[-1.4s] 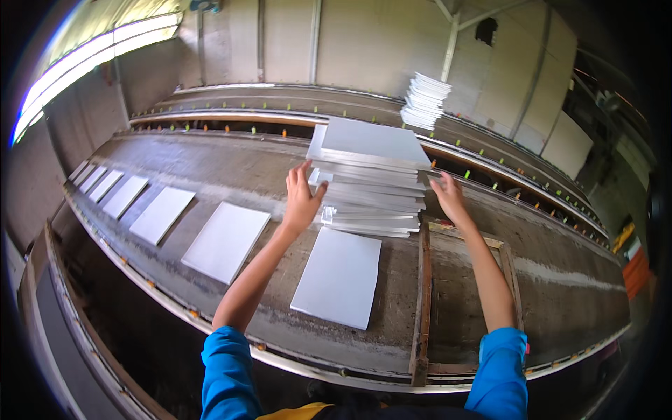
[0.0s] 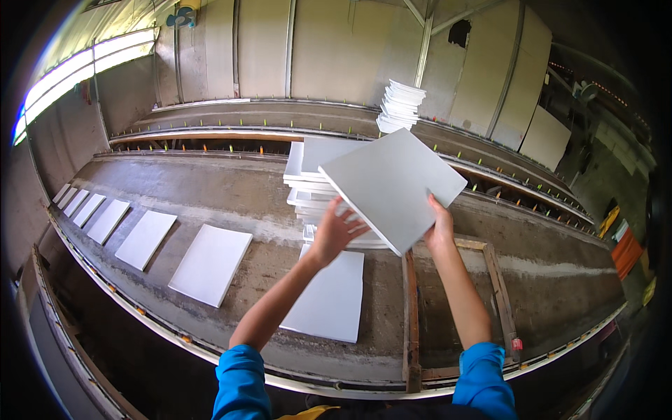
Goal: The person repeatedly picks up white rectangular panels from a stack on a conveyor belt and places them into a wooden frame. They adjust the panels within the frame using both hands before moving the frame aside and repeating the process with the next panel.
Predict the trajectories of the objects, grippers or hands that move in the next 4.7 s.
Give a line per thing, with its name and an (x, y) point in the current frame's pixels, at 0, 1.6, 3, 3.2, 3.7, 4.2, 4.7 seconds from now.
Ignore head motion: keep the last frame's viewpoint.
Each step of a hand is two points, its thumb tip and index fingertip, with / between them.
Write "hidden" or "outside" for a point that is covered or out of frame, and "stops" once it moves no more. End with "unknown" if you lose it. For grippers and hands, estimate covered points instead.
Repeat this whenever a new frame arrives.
white rectangular panel: (394, 187) (452, 300) (446, 302) stops
left hand: (337, 201)/(353, 193) (423, 317)/(413, 293) (418, 320)/(412, 300) (419, 320)/(413, 300) (417, 321)/(414, 299) (415, 319)/(413, 301) (413, 321)/(411, 305)
right hand: (429, 194)/(427, 191) (470, 291)/(475, 279) (464, 290)/(470, 277) (461, 292)/(470, 278) (459, 295)/(471, 281) stops

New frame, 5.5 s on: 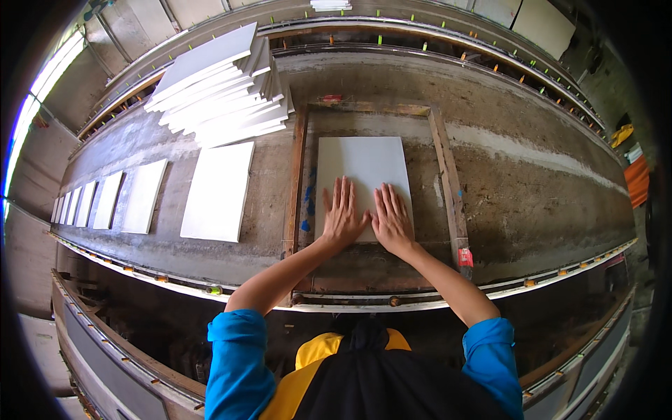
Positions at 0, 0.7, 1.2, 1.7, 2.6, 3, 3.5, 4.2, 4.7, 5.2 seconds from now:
wooden frame: (374, 196) (374, 196) (374, 196) (374, 196) (374, 196) (374, 196) (374, 196) (374, 196) (379, 178) (482, 154)
left hand: (367, 213)/(350, 182) (359, 164)/(344, 138) (345, 163)/(323, 144) (360, 162)/(357, 142) (366, 194)/(340, 153) (362, 233)/(347, 186) (357, 236)/(341, 191) (304, 205)/(272, 182) (301, 189)/(286, 185) (414, 159)/(382, 134)
right hand: (375, 215)/(381, 189) (366, 164)/(362, 144) (382, 152)/(394, 137) (365, 160)/(363, 135) (370, 181)/(389, 150) (371, 227)/(385, 185) (382, 234)/(392, 188) (447, 206)/(475, 177) (457, 190)/(482, 159) (541, 172)/(555, 153)

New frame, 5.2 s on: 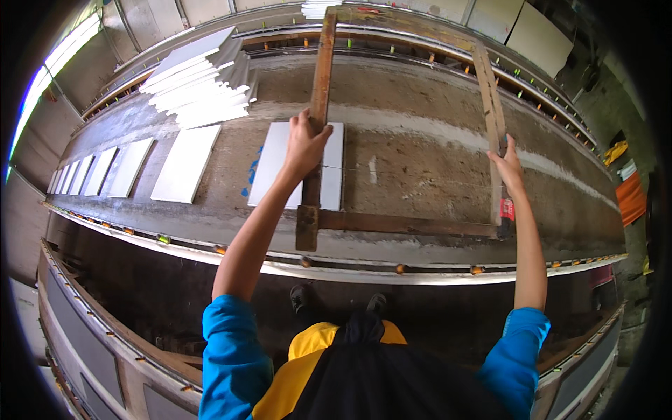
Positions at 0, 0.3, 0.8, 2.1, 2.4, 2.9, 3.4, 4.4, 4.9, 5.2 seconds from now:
wooden frame: (407, 126) (445, 158) (442, 174) (440, 183) (441, 182) (438, 184) (437, 182) (404, 155) stops
left hand: (328, 128)/(304, 109) (382, 162)/(359, 144) (383, 179)/(361, 162) (383, 188)/(368, 177) (384, 192)/(368, 178) (384, 171)/(369, 143) (385, 180)/(372, 156) (162, 269)/(159, 260) (127, 146)/(128, 138) (143, 86)/(142, 78)
right hand: (488, 150)/(507, 133) (503, 182)/(518, 166) (494, 193)/(507, 177) (488, 202)/(500, 185) (488, 204)/(502, 187) (488, 189)/(502, 176) (492, 187)/(503, 175) (257, 157)/(256, 153) (237, 75)/(233, 75) (236, 42)/(243, 40)

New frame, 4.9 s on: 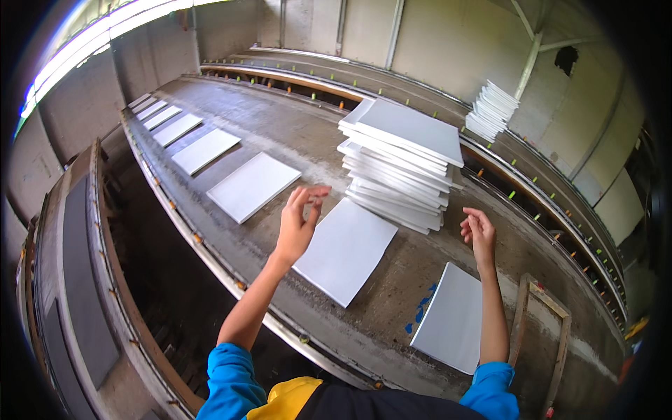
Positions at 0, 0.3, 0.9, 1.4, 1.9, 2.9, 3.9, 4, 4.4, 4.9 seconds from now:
white rectangular panel: (411, 129) (411, 129) (421, 125) (481, 214) (550, 393) (571, 372) (534, 345) (531, 347) (531, 351) (528, 355)
left hand: (318, 200)/(324, 190) (354, 125)/(357, 114) (374, 140)/(376, 133) (429, 150)/(427, 126) (545, 355)/(536, 343) (552, 368)/(562, 352) (513, 357)/(513, 341) (509, 355)/(508, 339) (506, 361)/(506, 343) (508, 364)/(506, 355)
right hand: (472, 215)/(465, 210) (476, 169)/(476, 166) (489, 148)/(502, 151) (553, 287)/(568, 282) outside (570, 393)/(571, 389) (548, 357)/(550, 347) (545, 358)/(548, 348) (543, 362)/(546, 352) (540, 365)/(543, 355)

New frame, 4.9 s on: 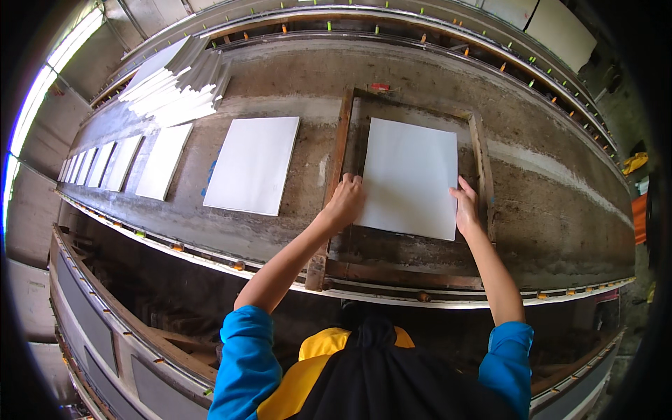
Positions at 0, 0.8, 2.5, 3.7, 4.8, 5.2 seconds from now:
left hand: (364, 194)/(360, 183) (354, 193)/(357, 182) (350, 191)/(352, 183) (353, 196)/(352, 187) (351, 196)/(352, 186) (361, 195)/(361, 175)
right hand: (451, 189)/(456, 176) (445, 189)/(450, 176) (445, 186)/(448, 173) (441, 185)/(447, 174) (436, 192)/(446, 178) (439, 195)/(446, 179)

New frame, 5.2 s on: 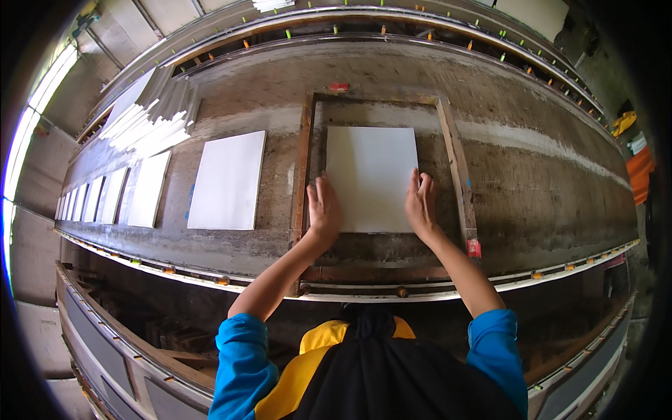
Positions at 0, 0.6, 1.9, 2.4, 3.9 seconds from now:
left hand: (334, 199)/(331, 179) (356, 186)/(338, 158) (336, 182)/(331, 156) (340, 181)/(339, 160) (357, 146)/(334, 123)
right hand: (414, 187)/(419, 170) (407, 177)/(417, 157) (406, 169)/(414, 150) (406, 171)/(411, 152) (388, 132)/(399, 113)

